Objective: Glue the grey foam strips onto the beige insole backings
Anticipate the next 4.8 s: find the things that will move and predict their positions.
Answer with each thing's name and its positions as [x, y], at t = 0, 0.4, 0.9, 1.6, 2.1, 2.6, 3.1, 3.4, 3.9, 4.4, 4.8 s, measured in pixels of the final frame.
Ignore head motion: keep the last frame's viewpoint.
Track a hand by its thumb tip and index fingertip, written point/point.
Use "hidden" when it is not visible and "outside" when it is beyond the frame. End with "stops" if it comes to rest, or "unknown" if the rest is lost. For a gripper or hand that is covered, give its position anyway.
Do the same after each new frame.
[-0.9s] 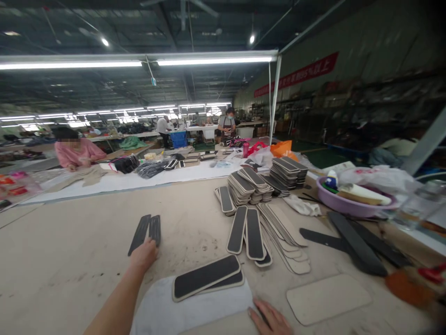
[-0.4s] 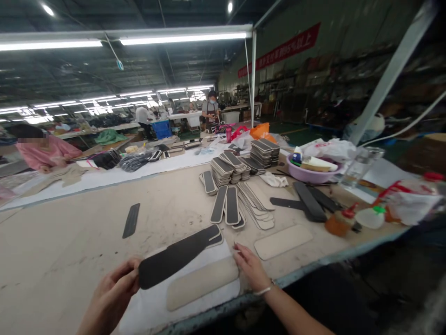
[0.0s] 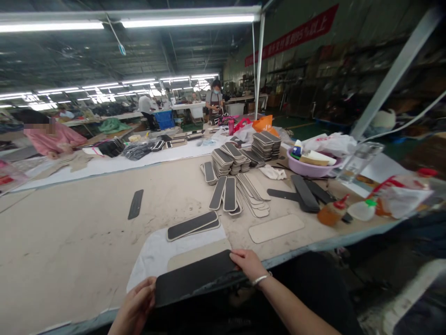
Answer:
grey foam strip: [195, 277] [198, 259] [201, 258] [201, 260] [201, 258] [201, 258] [201, 258] [199, 258] [198, 259] [194, 260] [200, 257]
left hand: [157, 284]/[158, 292] [165, 265]/[165, 273] [167, 264]/[169, 271] [169, 268]/[169, 273] [171, 262]/[169, 272] [171, 262]/[169, 268] [168, 268]/[169, 263] [168, 266]/[168, 263] [168, 266]/[168, 263] [167, 266]/[168, 262] [162, 269]/[166, 260]
right hand: [230, 255]/[226, 257] [228, 245]/[230, 243] [227, 245]/[230, 245] [227, 246]/[230, 245] [228, 246]/[229, 245] [227, 246]/[229, 245] [227, 246]/[229, 245] [227, 246]/[229, 245] [222, 246]/[225, 235] [207, 275]/[209, 248] [219, 269]/[220, 245]

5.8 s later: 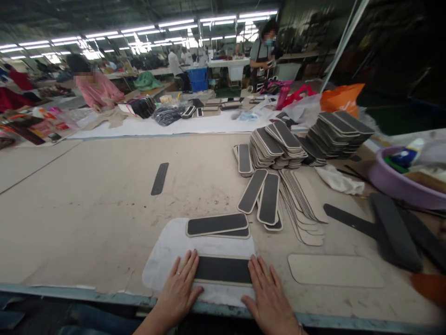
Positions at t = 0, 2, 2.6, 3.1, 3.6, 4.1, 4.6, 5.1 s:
grey foam strip: [160, 179] [160, 179] [158, 177] [177, 180] [229, 261] [238, 270] [239, 265] [241, 265]
beige insole backing: [336, 271] hidden hidden [242, 260] stops
left hand: [199, 287]/[201, 259] [167, 201]/[164, 201] [162, 193]/[160, 192] [157, 190]/[158, 194] [196, 257]/[195, 259] [202, 266]/[201, 272] [212, 266]/[205, 264] [215, 262]/[209, 261]

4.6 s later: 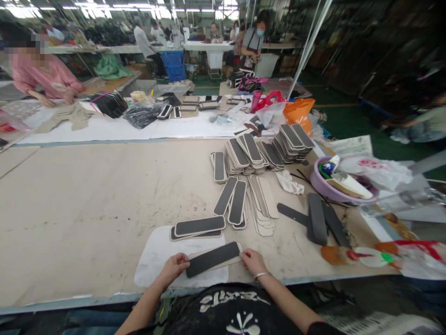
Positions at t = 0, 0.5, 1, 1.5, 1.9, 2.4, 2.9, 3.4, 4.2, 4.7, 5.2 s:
grey foam strip: [213, 259] [211, 260] [216, 264] [217, 271] [217, 267] [215, 259] stops
left hand: [191, 264]/[187, 263] [192, 263]/[188, 262] [197, 270]/[193, 268] [200, 271]/[196, 269] [196, 266]/[190, 265] [193, 263]/[187, 265] [189, 261]/[186, 261] stops
right hand: [240, 253]/[241, 258] [243, 258]/[240, 250] [242, 253]/[239, 246] [235, 249]/[232, 249] [239, 250]/[240, 256] [240, 249]/[242, 254] [239, 247]/[241, 248] [239, 248]/[242, 248] [238, 249]/[241, 248] [239, 248]/[242, 248] [238, 249]/[237, 249]

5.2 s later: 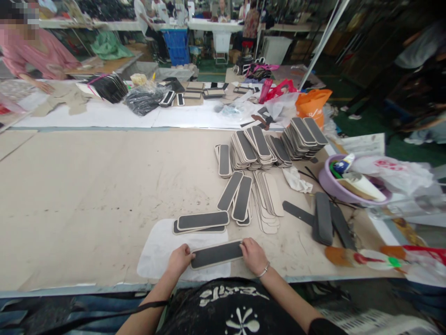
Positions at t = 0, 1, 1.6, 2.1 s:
left hand: [191, 256]/[188, 256] [192, 253]/[189, 256] [210, 276]/[213, 249] [210, 276]/[211, 249]
right hand: [241, 246]/[240, 246] [233, 258]/[231, 238] [231, 269]/[223, 249] [240, 259]/[235, 243]

